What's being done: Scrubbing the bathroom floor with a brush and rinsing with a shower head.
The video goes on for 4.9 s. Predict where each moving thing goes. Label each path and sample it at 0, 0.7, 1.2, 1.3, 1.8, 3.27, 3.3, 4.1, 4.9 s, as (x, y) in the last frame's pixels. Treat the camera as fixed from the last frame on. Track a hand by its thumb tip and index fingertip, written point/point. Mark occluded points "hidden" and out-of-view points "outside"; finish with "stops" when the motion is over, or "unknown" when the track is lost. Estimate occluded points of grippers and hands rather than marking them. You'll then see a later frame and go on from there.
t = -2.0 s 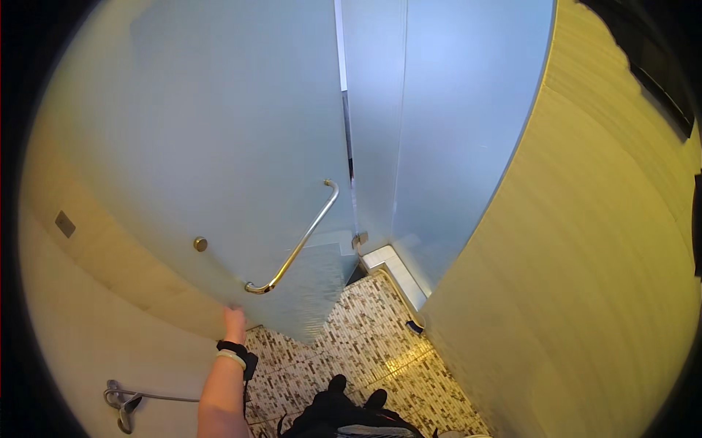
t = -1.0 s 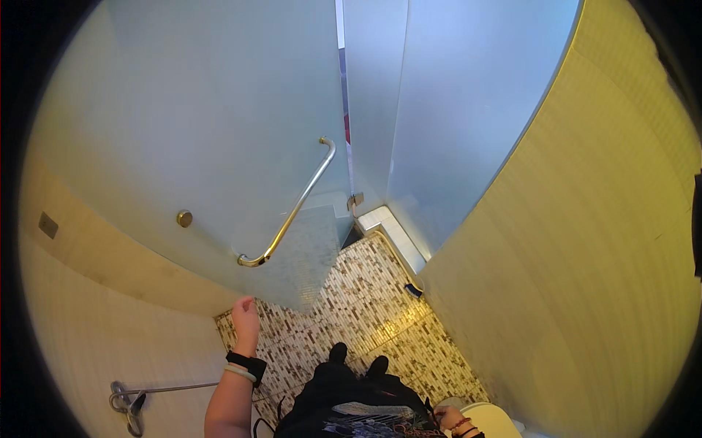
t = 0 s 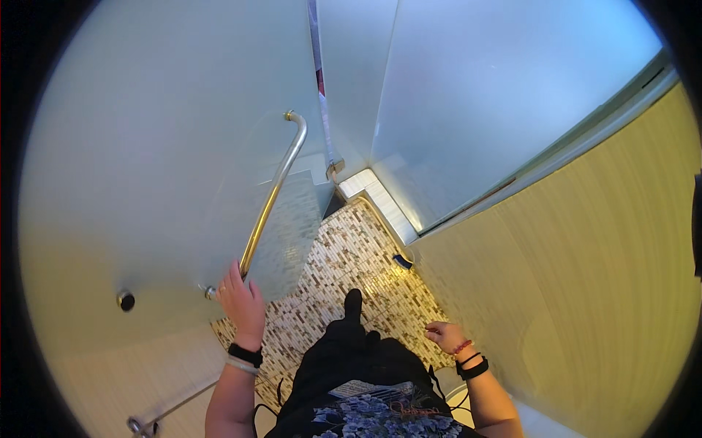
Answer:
frosted glass door: (181, 175) (191, 177) (195, 184) (195, 185) (192, 187) (239, 189) (237, 188) (231, 175) (183, 178)
white scrub brush with blue bristles: (387, 234) (387, 234) (387, 234) (387, 234) (387, 234) (367, 243) (367, 244) (408, 270) (410, 304)
left hand: (254, 283)/(238, 261) (255, 291)/(238, 264) (251, 290)/(236, 267) (251, 290)/(235, 266) (252, 291)/(235, 268) (222, 313)/(199, 301) (224, 308)/(199, 297) (244, 299)/(224, 286) (275, 293)/(254, 269)
right hand: (430, 335)/(433, 327) (422, 319)/(425, 312) (427, 311)/(428, 306) (426, 310)/(429, 303) (423, 315)/(425, 310) (368, 236)/(371, 238) (367, 235)/(370, 237) (410, 274)/(409, 277) (431, 319)/(429, 323)

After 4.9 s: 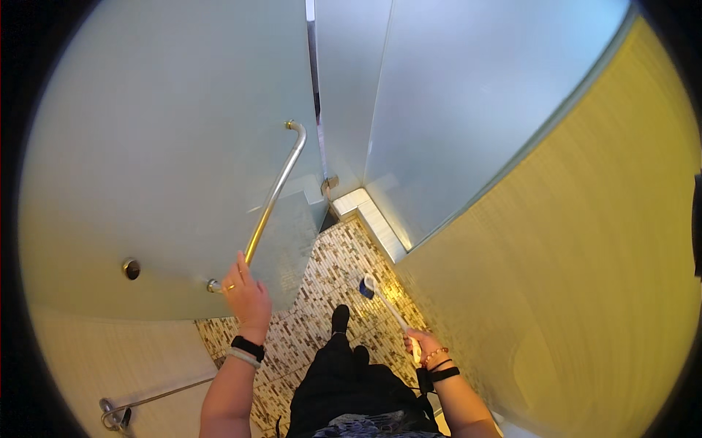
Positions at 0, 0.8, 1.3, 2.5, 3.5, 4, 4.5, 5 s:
frosted glass door: (186, 170) (210, 138) (227, 126) (229, 122) (434, 95) (449, 102) (439, 110) (422, 128)
white scrub brush with blue bristles: (393, 313) (426, 361) (392, 379) (388, 389) (394, 383) (399, 382) (404, 381) (406, 370)
left hand: (258, 284)/(241, 256) (278, 289)/(275, 277) (295, 289)/(288, 283) (287, 324)/(272, 298) (339, 272)/(344, 245) (443, 243)/(440, 245) (472, 222)/(466, 230) (436, 239)/(422, 215)
right hand: (413, 328)/(411, 331) (453, 358)/(452, 362) (429, 374)/(428, 377) (411, 374)/(409, 380) (419, 374)/(416, 378) (420, 382)/(418, 388) (422, 384)/(421, 390) (436, 372)/(433, 376)

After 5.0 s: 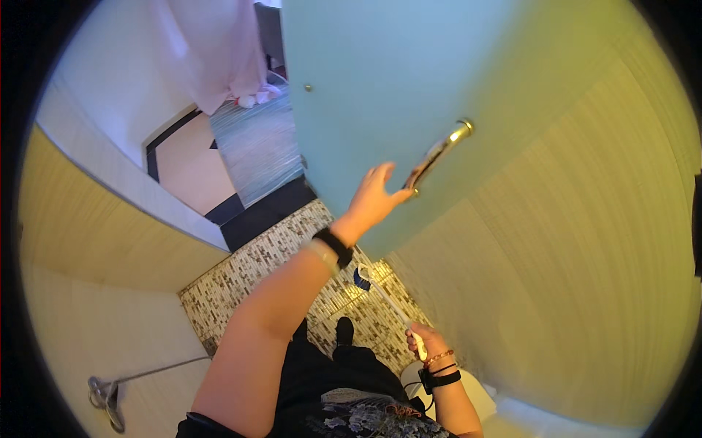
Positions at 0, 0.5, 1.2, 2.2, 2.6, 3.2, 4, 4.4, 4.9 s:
white scrub brush with blue bristles: (391, 304) (288, 306) (193, 397) (256, 425) (300, 421) (339, 421) outside outside outside
metal shower hose: (170, 366) (170, 366) (170, 366) (158, 320) (201, 353) (210, 417) (212, 367) (202, 364) (164, 416)
left hand: (409, 188)/(396, 169) (285, 335)/(292, 339) (193, 392)/(196, 384) (247, 410)/(250, 408) (284, 407)/(284, 403) (319, 420)/(316, 411) outside outside outside
right hand: (418, 324)/(415, 329) (311, 311)/(313, 313) (200, 397)/(205, 390) (185, 337)/(183, 335) (240, 376)/(234, 373) (270, 435)/(262, 430) (190, 328)/(193, 323) (185, 293)/(187, 294) (91, 358)/(93, 356)

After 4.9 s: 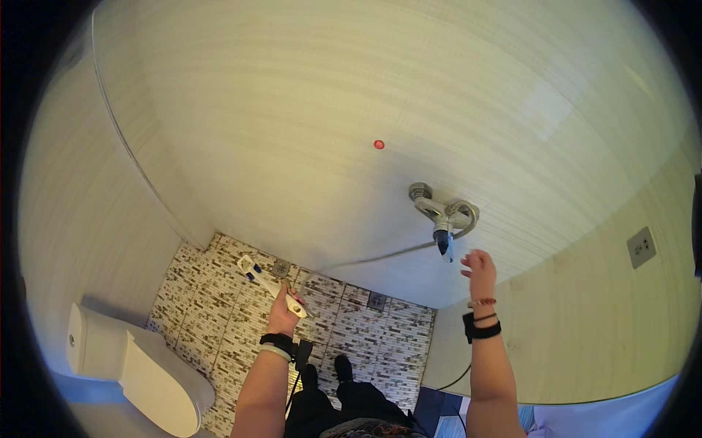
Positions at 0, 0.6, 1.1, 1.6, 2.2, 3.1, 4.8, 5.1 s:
white scrub brush with blue bristles: (271, 287) (273, 279) (279, 285) (275, 283) (279, 285) (274, 293) (239, 264) (221, 258)
metal shower hose: (367, 260) (384, 331) (359, 280) (353, 276) (376, 315) (365, 293) (336, 311) (308, 291)
chrome faucet lever: (444, 247) (430, 236) (431, 236) (431, 237) (431, 235) (431, 244) stops
left hand: (286, 285)/(292, 290) (298, 284)/(303, 288) (304, 288)/(310, 292) (301, 286)/(306, 290) (304, 285)/(308, 291) (309, 304)/(309, 307) (247, 266)/(256, 266) (231, 255)/(241, 256)
right hand: (476, 254)/(475, 252) (432, 241)/(435, 246) (434, 242)/(436, 246) (435, 242)/(436, 248) (436, 242)/(438, 248) (310, 289)/(311, 300) (263, 282)/(266, 291) (243, 273)/(247, 281)

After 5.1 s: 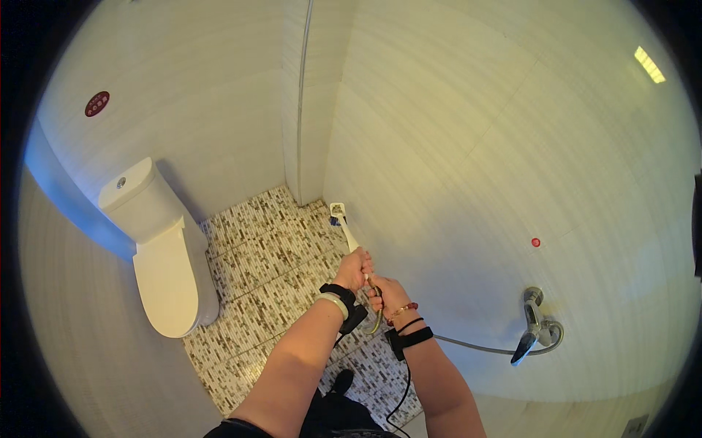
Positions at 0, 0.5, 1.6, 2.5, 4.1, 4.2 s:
white scrub brush with blue bristles: (351, 241) (341, 228) (332, 226) (336, 240) (320, 304) (320, 303)
metal shower hose: (448, 339) (453, 352) (444, 344) (434, 336) (399, 339) (399, 339)
left hand: (362, 245)/(371, 254) (362, 241)/(371, 242) (346, 242)/(351, 248) (344, 249)/(349, 259) (325, 304)/(328, 309) (324, 305)/(327, 310)
right hand: (376, 276)/(373, 284) (371, 267)/(367, 278) (362, 271)/(355, 276) (356, 273)/(351, 279) (334, 320)/(332, 323) (334, 320)/(332, 323)

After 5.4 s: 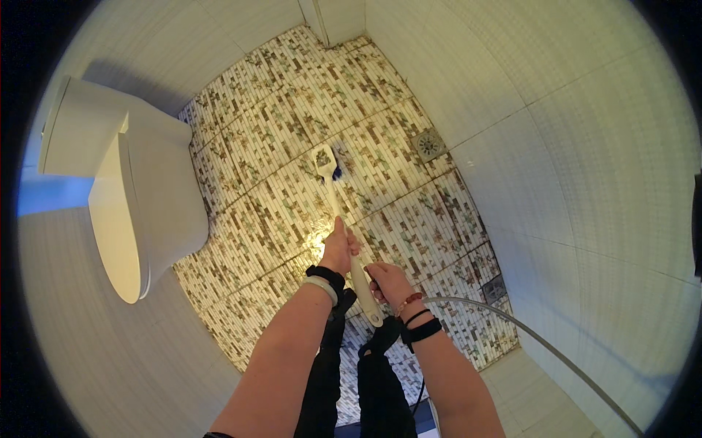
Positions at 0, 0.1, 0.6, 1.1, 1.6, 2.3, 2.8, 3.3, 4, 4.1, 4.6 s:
white scrub brush with blue bristles: (343, 228) (344, 225) (345, 241) (364, 229) (361, 212) (362, 203) (328, 216) (261, 200) (214, 209) (193, 204) (166, 260)
metal shower hose: (499, 313) (499, 313) (501, 314) (501, 326) (517, 333) (524, 336) (553, 371) (564, 391) (539, 416) (549, 430) outside
left hand: (344, 219)/(353, 233) (345, 218)/(354, 229) (342, 225)/(350, 228) (366, 257)/(375, 262) (370, 228)/(381, 232) (368, 213)/(382, 226) (376, 261)/(376, 251) (350, 305)/(339, 294) (328, 275)/(325, 288) (328, 291)/(331, 308) (306, 325)/(318, 359)
right hand: (373, 267)/(369, 274) (371, 269)/(367, 276) (363, 281)/(371, 281) (375, 259)/(376, 269) (378, 263)/(379, 276) (387, 249)/(391, 263) (400, 220)/(396, 231) (414, 148)/(396, 148) (637, 419)/(634, 415) (639, 418)/(637, 414) (640, 402)/(638, 397)

